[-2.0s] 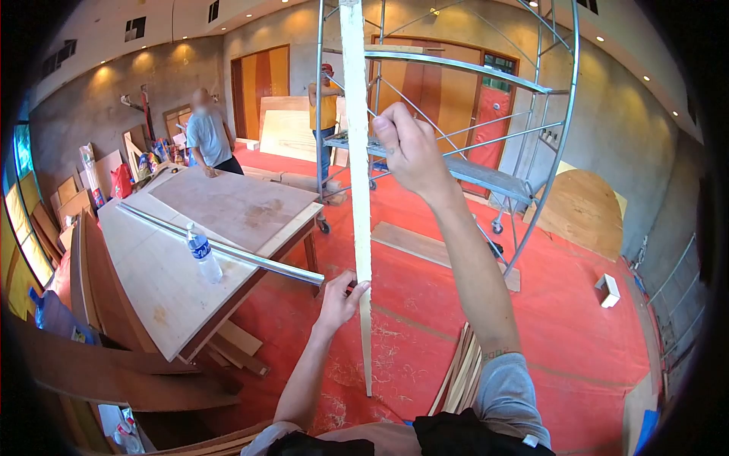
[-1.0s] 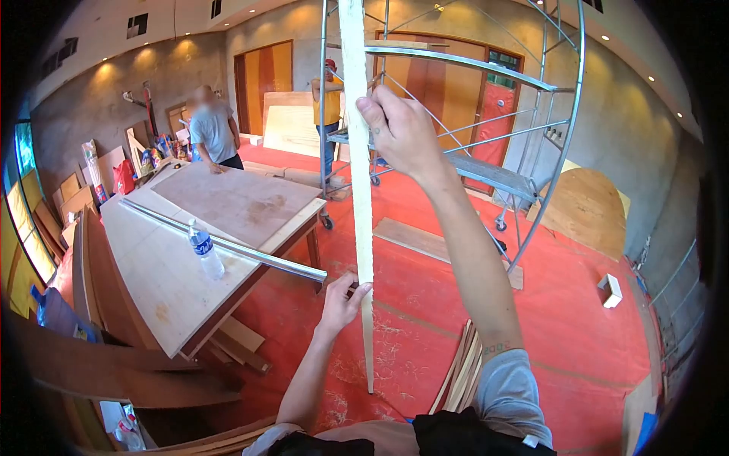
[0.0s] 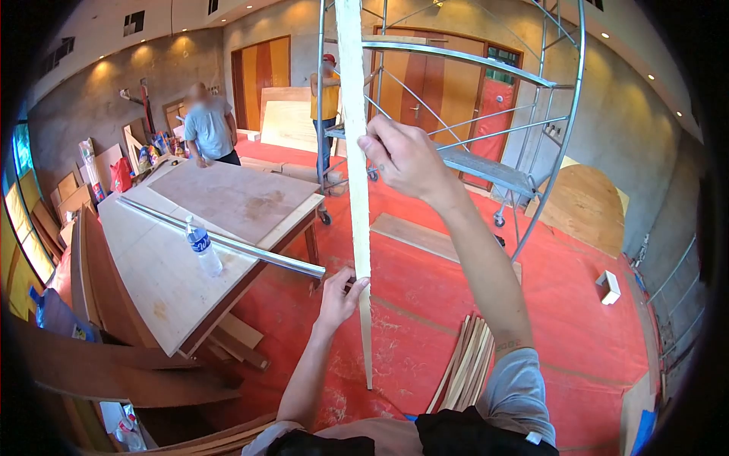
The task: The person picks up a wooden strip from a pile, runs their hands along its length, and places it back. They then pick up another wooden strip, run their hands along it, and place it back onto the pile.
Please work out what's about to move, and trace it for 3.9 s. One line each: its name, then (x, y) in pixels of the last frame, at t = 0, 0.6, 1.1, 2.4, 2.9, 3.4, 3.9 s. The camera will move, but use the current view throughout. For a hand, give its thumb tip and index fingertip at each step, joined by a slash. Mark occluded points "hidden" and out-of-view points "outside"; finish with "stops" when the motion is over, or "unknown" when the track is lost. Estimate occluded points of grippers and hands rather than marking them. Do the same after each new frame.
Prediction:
long pale wooden strip: (360, 214) (379, 207) (367, 210) (422, 203) (441, 214) (593, 323) (494, 455)
left hand: (366, 279)/(362, 280) (378, 275)/(373, 277) (372, 266)/(370, 265) (424, 34)/(414, 41) (376, 13)/(362, 17) (313, 277)/(310, 278) (366, 392)/(365, 392)
right hand: (362, 145)/(377, 143) (397, 127)/(406, 132) (388, 136)/(394, 129) (415, 153)/(403, 152) (439, 157)/(430, 159) (639, 300)/(638, 294) outside

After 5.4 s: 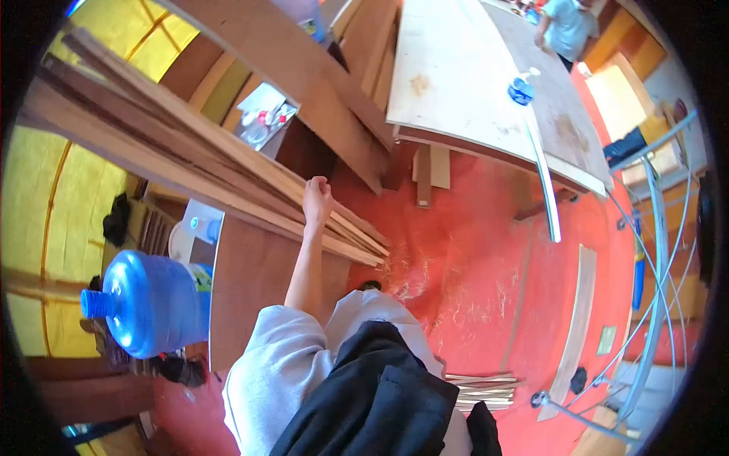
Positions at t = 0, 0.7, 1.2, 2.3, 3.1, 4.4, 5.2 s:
long pale wooden strip: hidden (273, 163) (331, 151) (569, 325) (568, 308) (553, 335) (560, 321)
left hand: (325, 184)/(323, 180) (281, 177)/(282, 174) (342, 155)/(342, 155) (598, 275)/(601, 258) (654, 221)/(651, 225) (573, 101)/(574, 115) (577, 148)/(586, 163)
right hand: (432, 355)/(431, 356) (423, 350)/(420, 352) (441, 342)/(442, 341) (480, 418)/(487, 424) (453, 412)/(454, 409) (512, 434)/(513, 433) (551, 377)/(556, 376)

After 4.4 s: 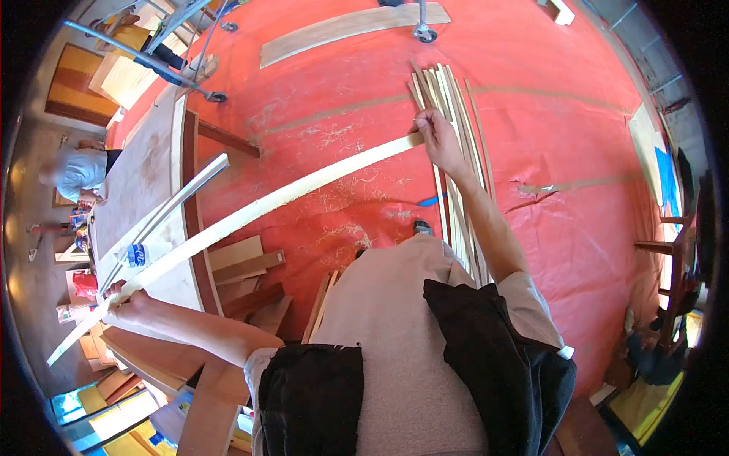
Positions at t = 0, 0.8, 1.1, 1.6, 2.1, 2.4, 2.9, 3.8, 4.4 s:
long pale wooden strip: (233, 221) (214, 231) (210, 236) (207, 229) (174, 255) (142, 272) (160, 238) (191, 188) (197, 177)
left hand: (102, 303)/(107, 294) (117, 307)/(118, 294) (119, 308)/(119, 295) (120, 306)/(121, 291) (119, 300)/(118, 282) (126, 298)/(120, 273) (151, 255)/(154, 228) (189, 208)/(207, 192) (197, 197)/(215, 183)
right hand: (417, 125)/(417, 123) (275, 185)/(272, 176) (274, 170)/(274, 168) (300, 185)/(293, 177) (302, 179)/(301, 176) (283, 191)/(278, 184) (191, 237)/(181, 222) (209, 199)/(209, 189) (211, 184)/(213, 177)

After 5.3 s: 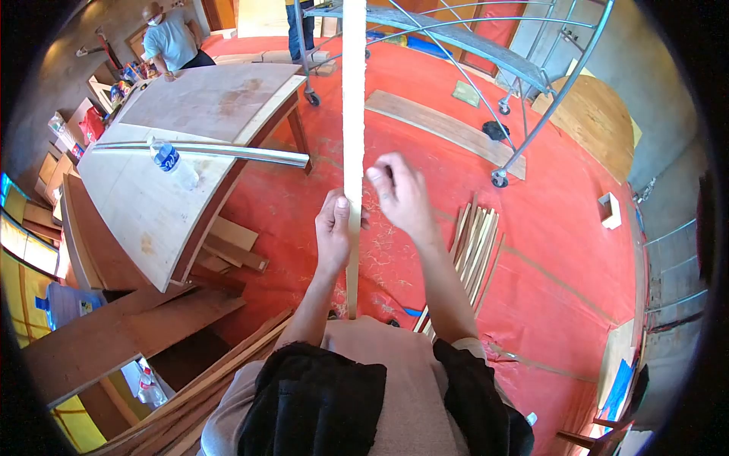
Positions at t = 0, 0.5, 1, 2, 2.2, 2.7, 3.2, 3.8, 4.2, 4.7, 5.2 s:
long pale wooden strip: (353, 171) (368, 169) (375, 169) (370, 168) (372, 171) (371, 169) (367, 171) (380, 154) (375, 147) (374, 133) (397, 158)
left hand: (341, 196)/(360, 198) (354, 198)/(370, 198) (360, 204)/(375, 204) (355, 203)/(373, 204) (358, 204)/(375, 206) (356, 206)/(372, 206) (343, 199)/(361, 193) (365, 194)/(366, 192) (331, 178)/(332, 182) (377, 116)/(378, 100) (394, 192)/(396, 190)
right hand: (377, 167)/(384, 169) (398, 163)/(400, 171) (378, 166)/(389, 174) (384, 149)/(390, 148) (385, 148)/(391, 151) (383, 142)/(388, 147) (388, 187)/(378, 174) (377, 235)/(360, 236) (381, 238)/(362, 242) (377, 258)/(361, 270) (416, 167)/(420, 160)

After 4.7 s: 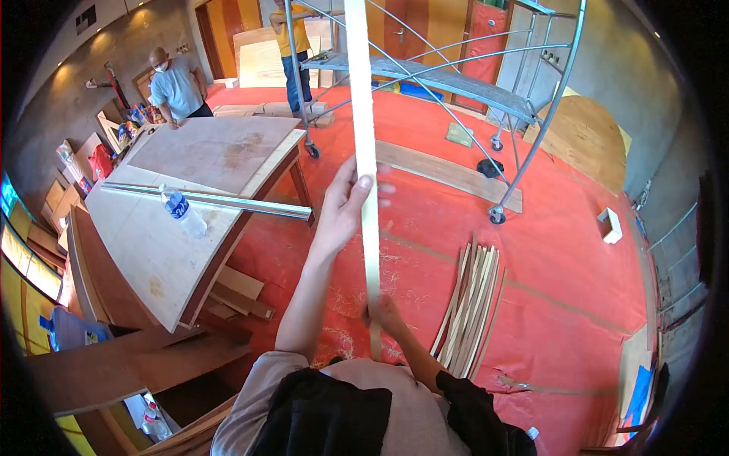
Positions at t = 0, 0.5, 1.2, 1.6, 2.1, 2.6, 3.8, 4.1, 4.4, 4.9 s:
long pale wooden strip: (367, 188) (388, 208) (386, 227) (364, 229) (358, 223) (362, 217) (355, 206) (341, 206) (350, 203) (341, 197)
left hand: (366, 175)/(367, 161) (387, 239)/(390, 237) (375, 263)/(379, 262) (364, 258)/(367, 259) (358, 258)/(361, 260) (360, 260)/(363, 261) (356, 256)/(359, 257) (346, 255)/(350, 255) (352, 257)/(356, 256) (340, 166)/(348, 161)
right hand: (377, 299)/(362, 312) (404, 216)/(407, 209) (387, 242)/(392, 243) (395, 233)/(399, 230) (378, 237)/(385, 234) (370, 186)/(381, 188) (358, 158)/(371, 159) (387, 137)/(395, 139) (356, 154)/(363, 154) (385, 143)/(393, 145)

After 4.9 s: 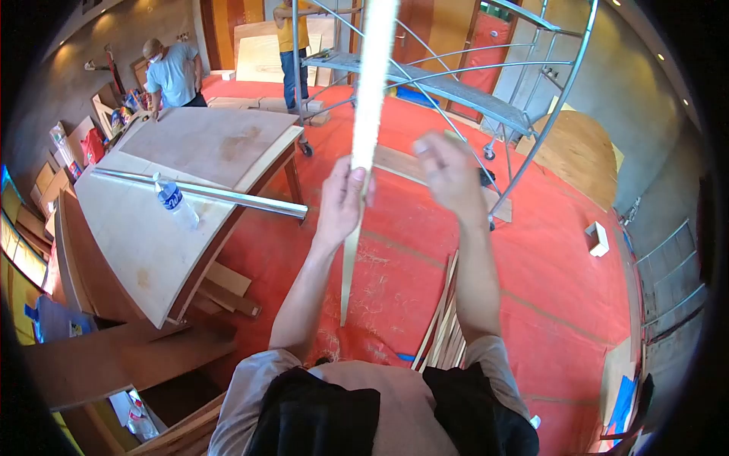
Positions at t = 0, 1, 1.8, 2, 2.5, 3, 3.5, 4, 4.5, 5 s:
long pale wooden strip: (358, 199) (422, 175) (429, 167) (431, 168) (445, 152) (452, 139) (456, 136) (472, 138) (490, 141) (499, 143)
left hand: (360, 168)/(367, 163) (426, 170)/(430, 166) (413, 152)/(418, 154) (387, 131)/(391, 140) (499, 13)/outside outside outside outside unknown
right hand: (411, 150)/(418, 152) (448, 133)/(453, 139) (441, 138)/(443, 146) (441, 139)/(441, 146) (441, 138)/(433, 147) (437, 133)/(437, 141) (460, 125)/(461, 132) (460, 130)/(461, 135) (474, 136)/(473, 144) (475, 139)/(471, 143)

